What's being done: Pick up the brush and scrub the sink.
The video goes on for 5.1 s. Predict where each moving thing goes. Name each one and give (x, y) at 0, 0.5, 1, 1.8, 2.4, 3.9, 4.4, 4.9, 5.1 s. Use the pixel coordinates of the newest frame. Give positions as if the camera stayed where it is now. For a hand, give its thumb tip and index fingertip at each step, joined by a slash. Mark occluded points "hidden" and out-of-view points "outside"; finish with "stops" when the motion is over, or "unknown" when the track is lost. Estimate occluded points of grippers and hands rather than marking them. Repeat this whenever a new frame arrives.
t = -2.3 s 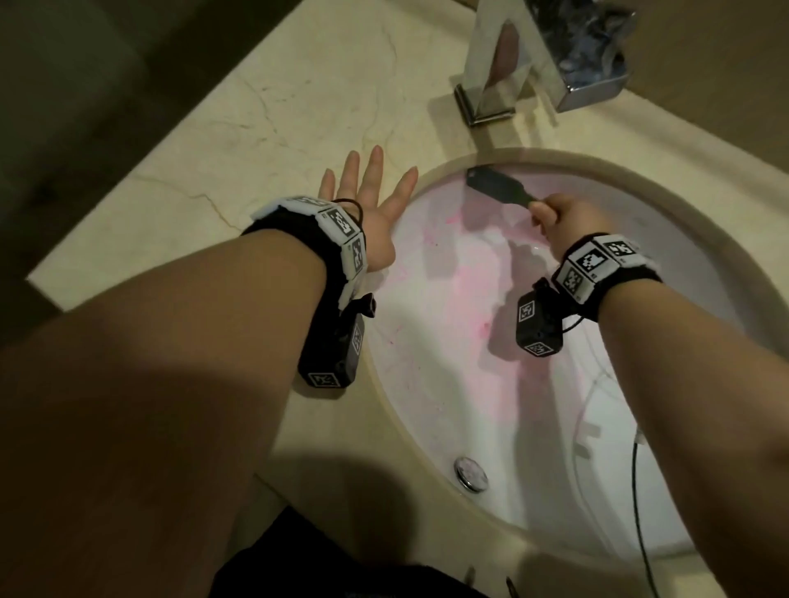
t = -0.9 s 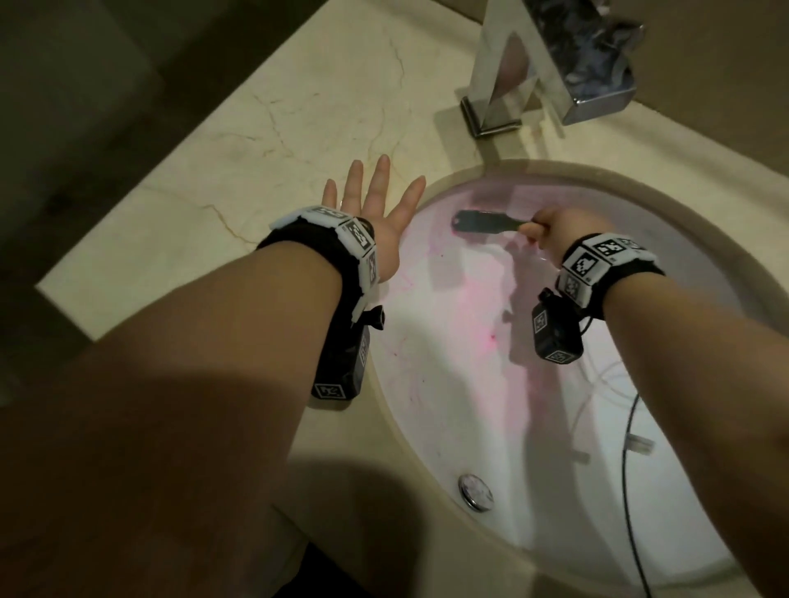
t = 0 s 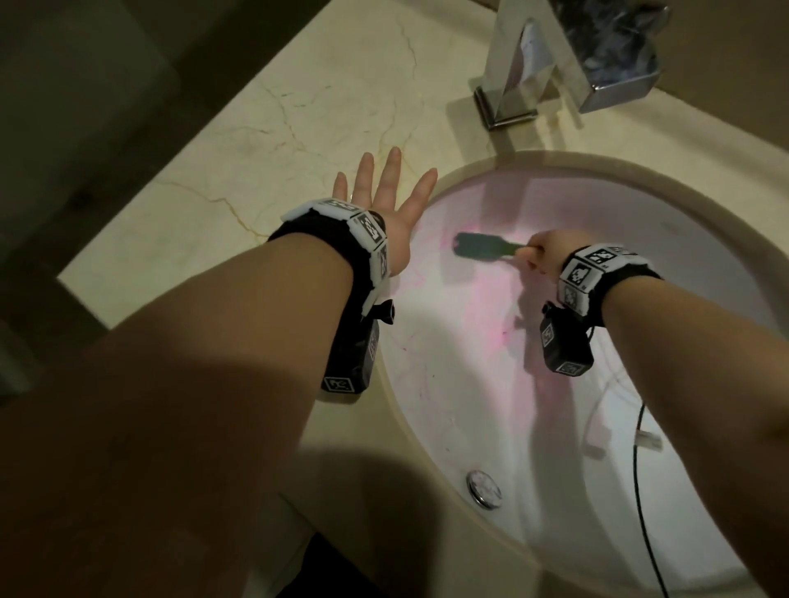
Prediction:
green scrub brush: (489, 248) (453, 257) (480, 247) (508, 284) (501, 335) (425, 275) (438, 259) (453, 258) (493, 235)
left hand: (370, 232)/(429, 170) (369, 235)/(432, 168) (375, 229)/(432, 168) (390, 232)/(427, 168) (398, 234)/(428, 166) (395, 198)/(377, 153) (405, 202)/(378, 152) (412, 216)/(378, 151) (412, 223)/(378, 152)
right hand: (517, 252)/(532, 265) (480, 254)/(497, 268) (508, 255)/(526, 275) (531, 294)/(556, 318) (524, 332)/(558, 352) (446, 269)/(473, 287) (460, 252)/(489, 270) (476, 254)/(506, 268) (511, 242)/(541, 267)

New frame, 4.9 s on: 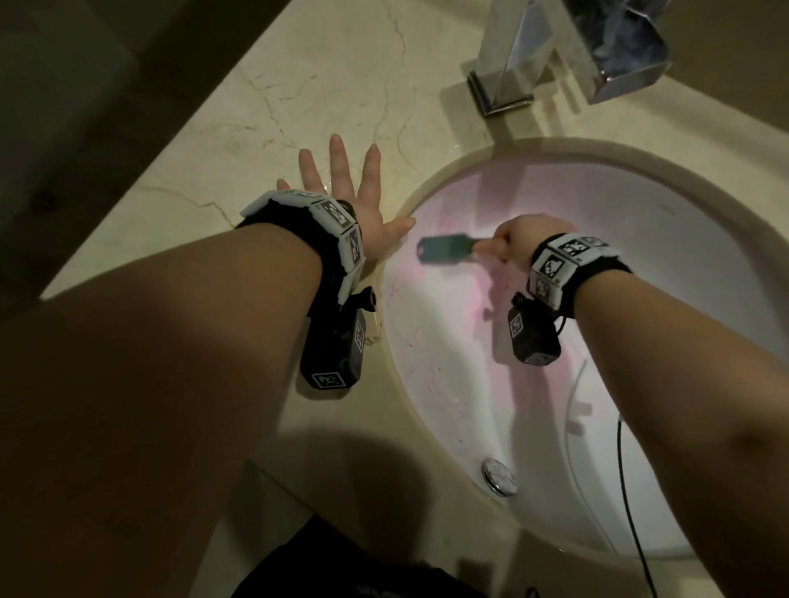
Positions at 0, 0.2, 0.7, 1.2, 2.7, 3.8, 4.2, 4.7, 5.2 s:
green scrub brush: (451, 249) (489, 223) (492, 224) (515, 236) (477, 260) (422, 273) (418, 320) (419, 303) (440, 306)
left hand: (411, 211)/(371, 144) (411, 218)/(371, 144) (408, 230)/(371, 143) (404, 241)/(372, 146) (403, 239)/(373, 145) (384, 261)/(368, 205) stops
right hand: (474, 243)/(504, 256) (508, 229)/(538, 252) (512, 237)/(537, 261) (538, 248)/(557, 276) (501, 272)/(518, 300) (448, 287)/(454, 308) (434, 312)/(459, 327) (442, 292)/(465, 308) (461, 288)/(478, 301)

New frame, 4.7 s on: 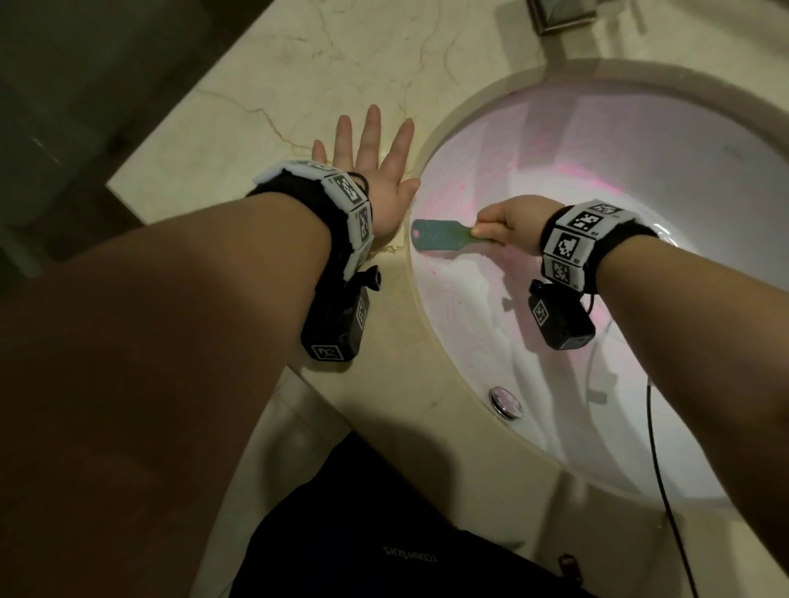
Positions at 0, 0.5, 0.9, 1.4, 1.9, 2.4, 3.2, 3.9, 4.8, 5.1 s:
green scrub brush: (448, 235) (469, 245) (523, 250) (520, 275) (454, 286) (456, 273) (472, 281) (467, 256) (446, 237) (458, 226)
left hand: (412, 175)/(406, 119) (411, 176)/(405, 120) (415, 181)/(404, 119) (419, 180)/(406, 118) (414, 208)/(396, 148) (412, 210)/(396, 148) (406, 214)/(394, 149) (404, 213)/(394, 149) (406, 213)/(399, 156) (413, 181)/(405, 121)
right hand: (472, 227)/(493, 243) (492, 227)/(508, 243) (553, 247)/(559, 251) (549, 270)/(545, 272) (473, 292)/(492, 299) (474, 276)/(491, 286) (490, 275)/(499, 275) (487, 266)/(510, 279) (464, 246)/(486, 267) unknown

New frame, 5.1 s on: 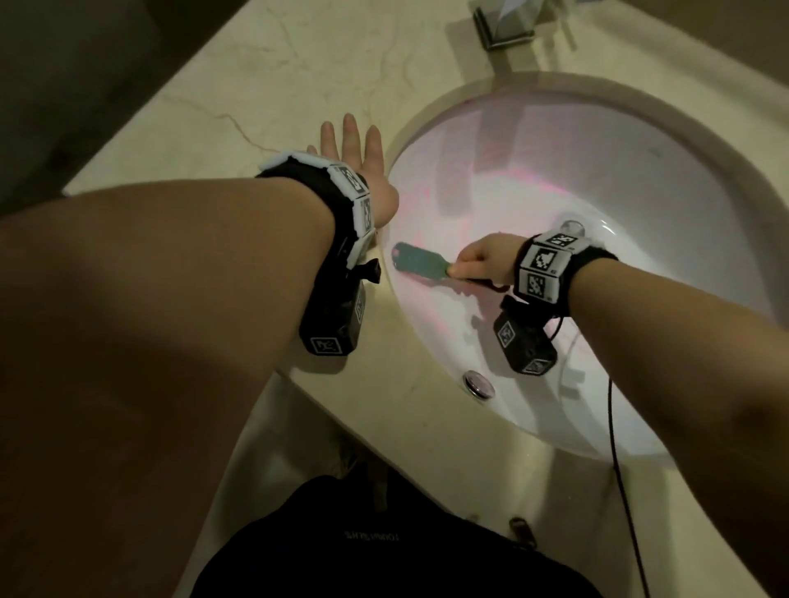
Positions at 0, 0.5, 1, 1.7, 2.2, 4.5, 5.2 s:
green scrub brush: (424, 224) (438, 209) (461, 195) (448, 268) (559, 212) (558, 329) (485, 270)
left hand: (381, 182)/(370, 126) (386, 182)/(383, 107) (386, 181)/(386, 108) (383, 188)/(386, 108) (385, 181)/(386, 108) (434, 282)/(394, 186) (378, 249)/(355, 165)

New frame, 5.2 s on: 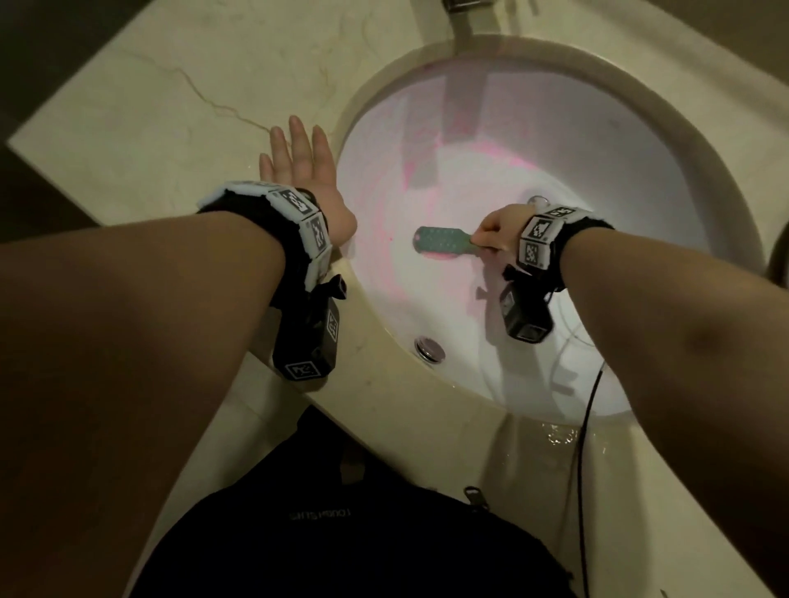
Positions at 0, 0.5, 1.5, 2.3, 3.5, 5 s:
green scrub brush: (449, 242) (403, 289) (423, 310) (409, 264) (429, 284) (392, 251)
left hand: (337, 215)/(312, 127) (341, 205)/(316, 129) (335, 201)/(318, 127) (330, 198)/(319, 129) (329, 201)/(317, 132) (378, 145)/(343, 76)
right hand: (471, 235)/(479, 241) (419, 284)/(416, 286) (436, 293)/(436, 291) (427, 256)/(430, 251) (444, 259)/(448, 249) (410, 242)/(426, 248)

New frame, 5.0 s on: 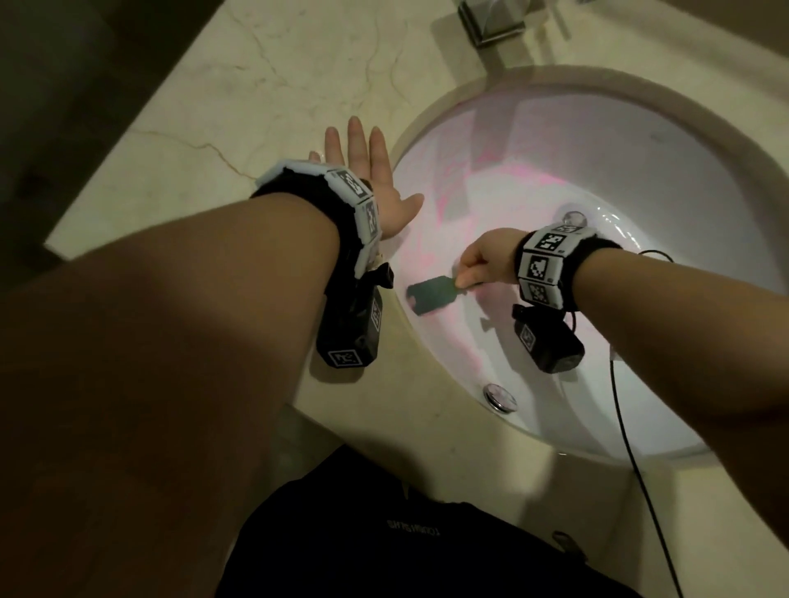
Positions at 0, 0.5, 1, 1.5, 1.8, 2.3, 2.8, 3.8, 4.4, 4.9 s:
green scrub brush: (438, 292) (429, 280) (441, 275) (451, 275) (447, 269) (431, 255) (417, 224) (457, 155) (453, 164) (456, 196)
left hand: (419, 194)/(374, 128) (421, 188)/(375, 127) (422, 192)/(378, 126) (421, 201)/(378, 128) (415, 209)/(376, 127) (399, 229)/(377, 130) (384, 235)/(379, 129) (432, 177)/(430, 81) (437, 171)/(453, 73) (446, 180)/(453, 76)
right hand: (454, 281)/(472, 286) (447, 270)/(470, 278) (460, 266)/(482, 273) (471, 264)/(491, 260) (466, 263)/(487, 267) (447, 242)/(459, 242) (432, 217)/(444, 215) (477, 155)/(485, 167) (472, 151)/(482, 158) (470, 181)/(489, 185)

